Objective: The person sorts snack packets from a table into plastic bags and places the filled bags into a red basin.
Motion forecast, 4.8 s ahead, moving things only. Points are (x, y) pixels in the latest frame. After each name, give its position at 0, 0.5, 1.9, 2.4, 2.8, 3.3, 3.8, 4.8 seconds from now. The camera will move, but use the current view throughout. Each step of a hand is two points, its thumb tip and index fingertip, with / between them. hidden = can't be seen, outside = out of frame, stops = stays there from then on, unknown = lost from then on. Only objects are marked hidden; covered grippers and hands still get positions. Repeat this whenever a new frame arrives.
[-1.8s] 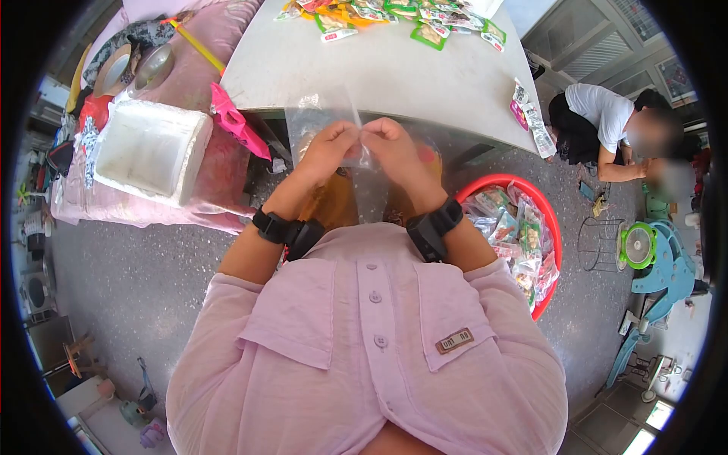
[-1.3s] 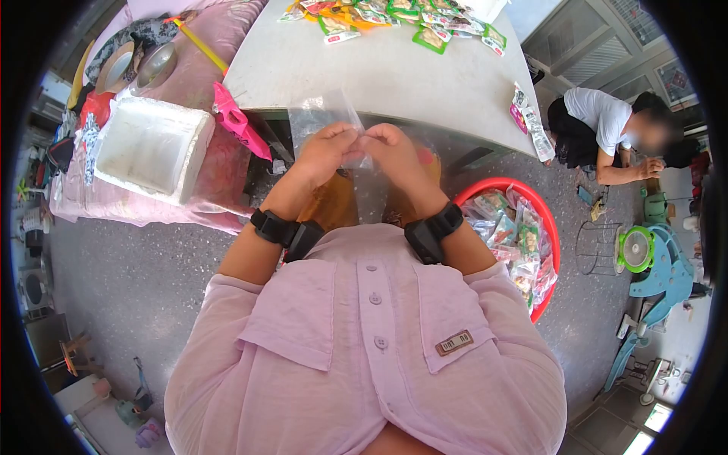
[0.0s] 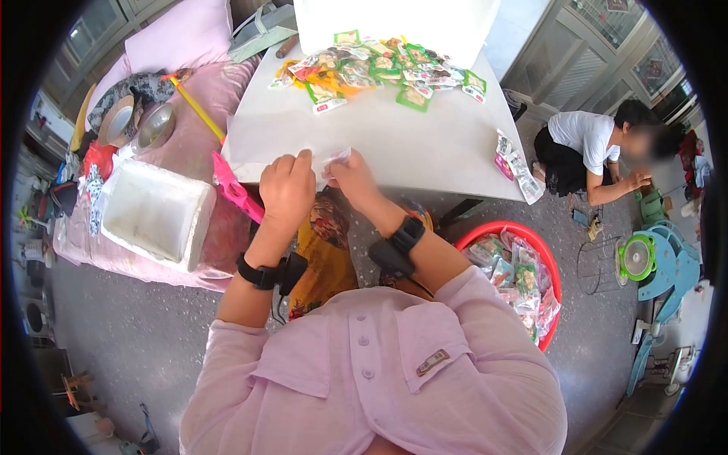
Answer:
clear plastic bag: (284, 142) (287, 135) (302, 148) (307, 154) (315, 157) (317, 158) (308, 161) (306, 155)
green snack packet: hidden hidden (407, 146) (373, 153) (338, 153) (326, 150) (324, 151) (313, 144)
green snack packet: hidden hidden (426, 123) (426, 123) (426, 123) (420, 120) (402, 141) (329, 160)
left hand: (305, 167)/(307, 156) (318, 149)/(316, 148) (340, 158)/(337, 159) (355, 160)/(350, 161) (355, 162)/(351, 161) (349, 165)/(346, 164) (346, 156)/(345, 156) (349, 160)/(349, 156)
right hand: (331, 166)/(330, 160) (367, 94)/(368, 86) (432, 152)/(427, 143) (383, 156)/(380, 152) (364, 149)/(358, 150) (419, 128)/(425, 114) (409, 137)/(406, 137) (353, 150)/(351, 147)

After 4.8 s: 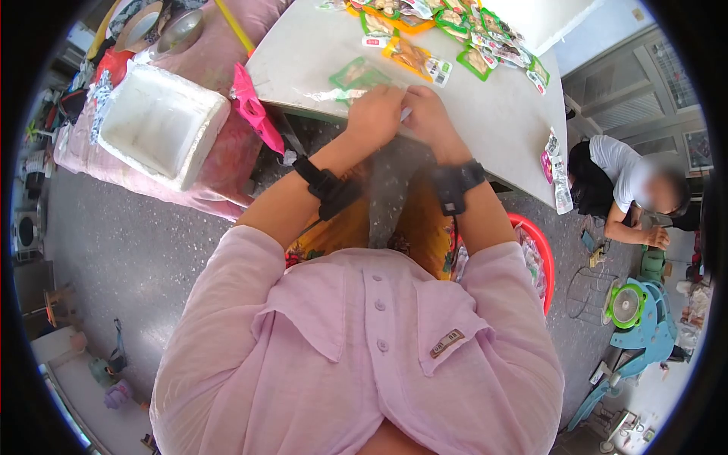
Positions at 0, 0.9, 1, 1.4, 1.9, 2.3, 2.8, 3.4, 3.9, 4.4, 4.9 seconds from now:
clear plastic bag: (347, 85) (346, 79) (346, 77) (343, 75) (341, 74) (343, 82) (343, 82) (345, 81) (358, 87) (357, 88) (371, 93)
green snack packet: (373, 98) (333, 83) (331, 83) (331, 80) (329, 79) (334, 88) (334, 88) (332, 88) (339, 93) stops
green snack packet: hidden hidden hidden hidden (456, 25) (445, 96) (433, 128) (439, 117) (399, 102) (369, 92) (366, 92)
left hand: (397, 104)/(397, 99) (386, 96)/(386, 92) (386, 99)/(386, 95) (383, 104)/(384, 95) (384, 103)/(384, 95) (440, 112)/(437, 92) (435, 113)/(439, 106) (389, 107)/(381, 103) (397, 105)/(392, 102) (399, 113)/(396, 112) (379, 144)/(384, 128)
right hand: (403, 94)/(400, 90) (405, 92)/(400, 93) (410, 84)/(407, 85) (456, 26)/(460, 16) (469, 20)/(468, 17) (458, 86)/(458, 85) (457, 146)/(449, 128) (460, 125)/(461, 119) (413, 99)/(410, 88) (398, 94)/(393, 86) (421, 104)/(428, 84)

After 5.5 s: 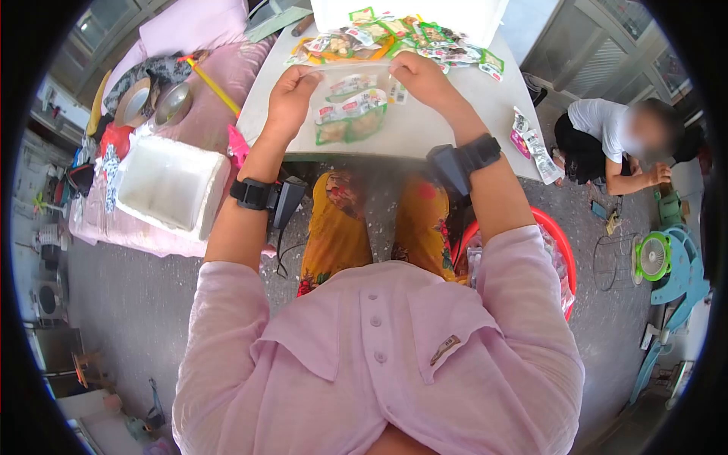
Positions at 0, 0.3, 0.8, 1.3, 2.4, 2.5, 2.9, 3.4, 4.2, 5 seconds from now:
clear plastic bag: (351, 105) (438, 153) (561, 254) (572, 304) (586, 303) (586, 303) hidden hidden hidden hidden
green snack packet: (348, 91) (397, 132) (498, 222) hidden hidden hidden hidden hidden hidden hidden
green snack packet: (344, 129) (389, 157) (500, 239) hidden hidden hidden hidden hidden hidden hidden
green snack packet: (355, 115) (404, 151) (499, 237) hidden hidden hidden hidden hidden hidden hidden
clear plastic bag: hidden hidden hidden hidden hidden hidden hidden hidden (292, 139) (327, 136)
left hand: (315, 76)/(320, 75) (378, 118)/(384, 115) (440, 175)/(445, 174) (386, 177)/(385, 179) (194, 197)/(187, 191) (197, 198)/(193, 194) (196, 206)/(189, 196) (194, 197)/(196, 197) (314, 142)/(317, 145) (342, 142)/(342, 145)
right hand: (394, 68)/(395, 69) (452, 130)/(450, 116) (515, 226)/(517, 224) (587, 306)/(586, 310) (506, 211)/(507, 204) (473, 203)/(474, 195) (423, 210)/(422, 206) (424, 205)/(424, 200) (364, 154)/(363, 152) (352, 138)/(352, 138)

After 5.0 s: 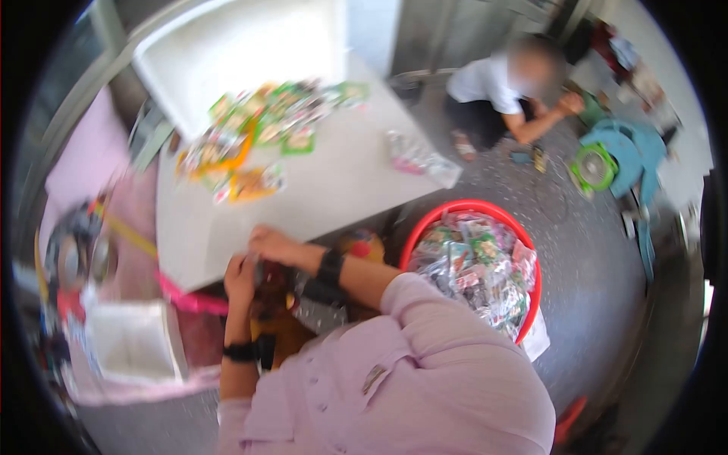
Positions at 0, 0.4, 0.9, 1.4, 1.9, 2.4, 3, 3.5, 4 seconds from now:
clear plastic bag: (233, 256) (203, 230) (216, 236) (223, 234) (236, 232) (243, 235) (233, 235) (249, 229) (249, 229)
orange snack packet: (256, 182) (254, 181) (254, 185) (294, 216) (294, 234) (275, 232) (238, 222) (251, 225) (251, 225)
left hand: (246, 259)/(248, 259) (203, 245)/(204, 249) (239, 244)/(236, 245) (258, 238)/(256, 240) (270, 242)/(267, 243) (276, 245)/(268, 225) (263, 222)/(256, 222) (240, 163)/(239, 160) (223, 145)/(222, 144)
right hand: (252, 251)/(253, 250) (250, 199)/(246, 177) (265, 188)/(257, 182) (300, 214)/(299, 210) (291, 231)/(293, 231) (302, 226)/(303, 229) (306, 197)/(304, 191) stops

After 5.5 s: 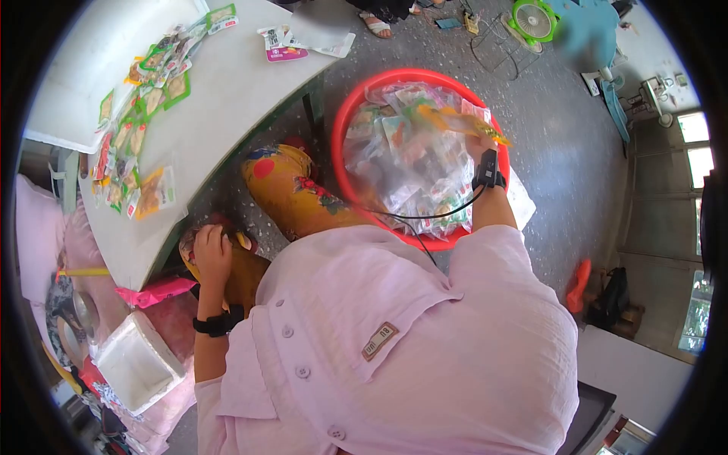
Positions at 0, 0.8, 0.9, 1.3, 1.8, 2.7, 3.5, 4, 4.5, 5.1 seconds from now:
clear plastic bag: (154, 196) (154, 196) (154, 196) (154, 196) (150, 210) stops
large orange snack pouch: (464, 123) (442, 97) stops
orange snack packet: hidden hidden hidden hidden hidden (102, 213) (89, 193) (85, 188) (88, 186) (207, 193)
left hand: (224, 238)/(219, 227) (220, 234)/(215, 225) (219, 232)/(214, 222) (176, 227)/(166, 218) (163, 217)/(150, 210) (105, 222)/(107, 220) (106, 194)/(102, 192) (94, 179)/(92, 179) (68, 202)/(71, 200) (181, 238)/(175, 231)
right hand: (479, 126)/(478, 119) (452, 100)/(449, 97) (447, 103)/(444, 102) (413, 71)/(411, 69) (202, 133)/(201, 125) (172, 179)/(166, 171) (174, 170)/(170, 164) (176, 170)/(170, 163) (162, 164)/(160, 162) (223, 144)/(213, 176)

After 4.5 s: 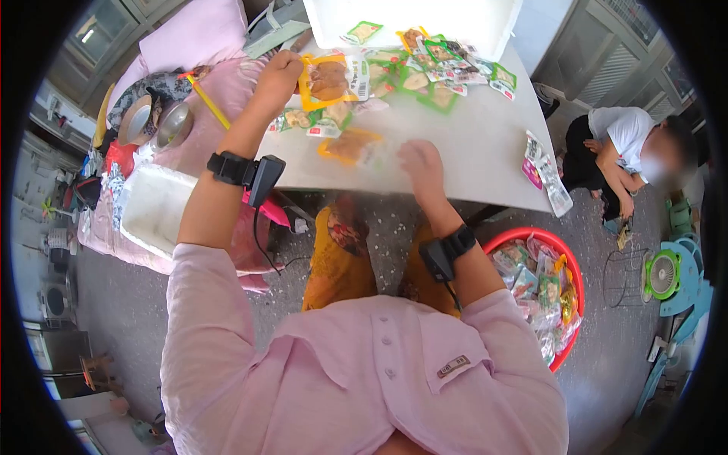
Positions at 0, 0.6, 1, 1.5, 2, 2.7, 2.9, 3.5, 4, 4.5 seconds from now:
clear plastic bag: (350, 154) (350, 154) (350, 154) (352, 154) (362, 160) (373, 169) (369, 167) (365, 172) (390, 168) (412, 158)
orange snack packet: (353, 148) (353, 148) (353, 148) (356, 149) (365, 155) (361, 155) (370, 152) (366, 152) (387, 148) (413, 139)
orange snack packet: (333, 80) (431, 225) (434, 204) (447, 179) (446, 172) (388, 172) (368, 176) (370, 179) (392, 179) (411, 171)
left hand: (302, 63)/(305, 65) (386, 233)/(393, 227) (385, 218)/(389, 204) (388, 179)/(383, 179) (395, 183)/(394, 188) (409, 185)/(404, 184) (411, 189)/(409, 187) (301, 93)/(298, 87) (285, 81)/(285, 77) (290, 83)/(287, 76)
right hand: (406, 152)/(404, 147) (465, 202)/(435, 211) (461, 204)/(458, 193) (470, 186)/(468, 174) (466, 180)/(467, 169) (418, 174)/(415, 165) (418, 175)/(416, 177) (419, 166)/(426, 156) (438, 159)/(440, 153) (451, 166)/(454, 161)

